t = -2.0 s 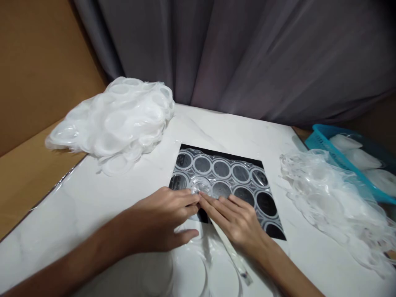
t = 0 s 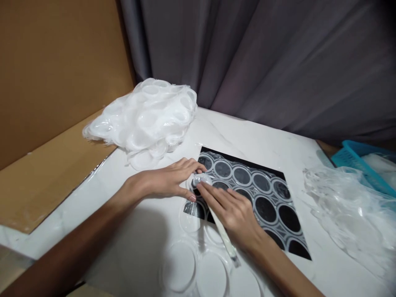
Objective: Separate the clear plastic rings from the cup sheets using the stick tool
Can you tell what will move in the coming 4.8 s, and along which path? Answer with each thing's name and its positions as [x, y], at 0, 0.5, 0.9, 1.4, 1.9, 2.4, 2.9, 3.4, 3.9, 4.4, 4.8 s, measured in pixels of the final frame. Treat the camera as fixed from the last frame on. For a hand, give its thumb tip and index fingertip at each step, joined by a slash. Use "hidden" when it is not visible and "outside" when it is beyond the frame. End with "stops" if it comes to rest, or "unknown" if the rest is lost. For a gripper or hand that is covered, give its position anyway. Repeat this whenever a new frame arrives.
white stick tool: [223, 234] [301, 183] [371, 224] outside [386, 197] [323, 190] [353, 226] [337, 213] [331, 183] [303, 182] [311, 213]
left hand: [199, 199]/[208, 171] [197, 201]/[209, 167] [199, 197]/[210, 171] [203, 188]/[210, 171] [304, 224]/[305, 202] [298, 217]/[296, 203] [298, 217]/[295, 206] [297, 217]/[298, 207] [273, 212]/[280, 198] [266, 209]/[272, 198] [267, 210]/[271, 199]
right hand: [214, 198]/[198, 184] [263, 162]/[258, 144] unknown

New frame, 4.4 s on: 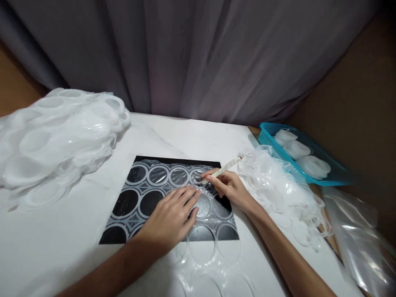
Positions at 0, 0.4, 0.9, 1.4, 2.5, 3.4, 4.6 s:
white stick tool: [222, 170] [225, 198] [229, 151] [221, 162] [204, 179] [195, 162] [173, 184]
left hand: [195, 207]/[202, 192] [196, 207]/[201, 194] [194, 208]/[202, 193] [173, 211]/[181, 192] [173, 212]/[178, 191] [170, 215]/[176, 193] [166, 210]/[159, 190]
right hand: [207, 176]/[202, 179] [208, 195]/[195, 188] [214, 152]/[206, 146] [199, 164]/[194, 165] [185, 184]/[178, 185] [177, 153]/[169, 148] [158, 186]/[147, 185]

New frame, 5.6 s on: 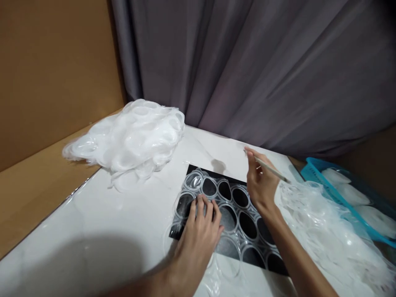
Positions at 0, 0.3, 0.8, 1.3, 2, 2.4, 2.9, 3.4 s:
white stick tool: [270, 168] [219, 181] [218, 176] [218, 177] [214, 205] [218, 173] outside hidden
left hand: [221, 225]/[215, 202] [225, 224]/[215, 198] [220, 227]/[197, 195] [219, 227]/[198, 196] [216, 229]/[196, 197] [217, 226]/[196, 194] [214, 208]/[194, 182] [192, 176]/[189, 168]
right hand: [245, 159]/[240, 152] [206, 180]/[198, 177] [201, 181]/[197, 184] [202, 181]/[196, 185] [199, 198]/[189, 189] [210, 167]/[199, 156] [325, 206]/[313, 198] unknown

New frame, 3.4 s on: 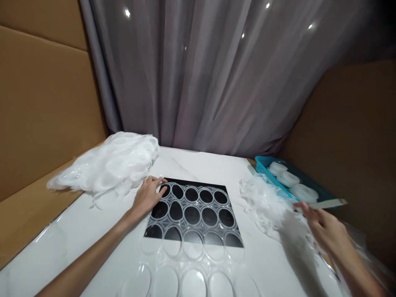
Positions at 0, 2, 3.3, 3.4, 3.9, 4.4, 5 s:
white stick tool: hidden [275, 165] [269, 152] [267, 148] [228, 154] [217, 150] [226, 199]
clear plastic sheet of rings: [192, 243] [184, 155] [205, 215] [204, 211] [196, 182] [194, 178] [195, 181]
left hand: [167, 187]/[164, 181] [159, 128]/[152, 126] [174, 135]/[169, 136] [176, 140]/[170, 141] [178, 141]/[177, 139] [181, 142]/[180, 137] [170, 192]/[173, 185]

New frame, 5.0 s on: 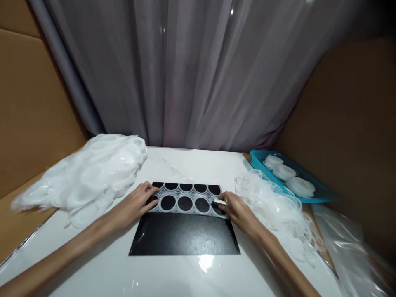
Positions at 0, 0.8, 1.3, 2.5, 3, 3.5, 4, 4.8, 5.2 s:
white stick tool: [220, 201] [224, 209] [228, 212] [239, 242] [236, 231] [242, 242] [284, 250] [242, 262] [235, 266]
clear plastic sheet of rings: [186, 185] [187, 185] [187, 186] [188, 195] [186, 196] stops
left hand: [158, 200]/[162, 191] [147, 201]/[151, 194] [148, 198]/[150, 194] [165, 217]/[167, 216] [147, 251]/[159, 238] [143, 255]/[154, 228] [231, 273]/[231, 243] [202, 267]/[207, 251] [207, 274]/[208, 249]
right hand: [223, 204]/[221, 201] [234, 211]/[223, 199] [229, 205]/[226, 203] [226, 241]/[230, 253] [228, 220]/[235, 237] [232, 231]/[232, 228] [300, 239]/[247, 234] [237, 259]/[222, 254] [225, 260]/[213, 253]

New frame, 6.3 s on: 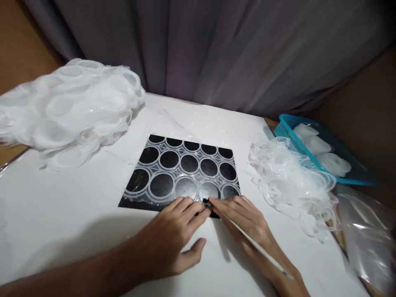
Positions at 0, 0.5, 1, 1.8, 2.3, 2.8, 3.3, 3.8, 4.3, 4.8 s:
white stick tool: [257, 245] [258, 230] [229, 229] [211, 249] [255, 137] [204, 205] [199, 215] [198, 210] [197, 212] [196, 206]
left hand: [201, 236]/[211, 218] [169, 230]/[186, 210] [173, 229]/[184, 207] [175, 228]/[182, 212] [169, 236]/[185, 210] [144, 222]/[157, 203] [149, 222]/[159, 205] stops
right hand: [225, 216]/[210, 198] [212, 207]/[205, 200] [195, 213]/[190, 211] [196, 211]/[182, 195] [224, 122]/[224, 118] [171, 199]/[172, 197] [169, 206]/[161, 203] [169, 205]/[163, 202] [167, 206]/[157, 202] [167, 205]/[160, 203]

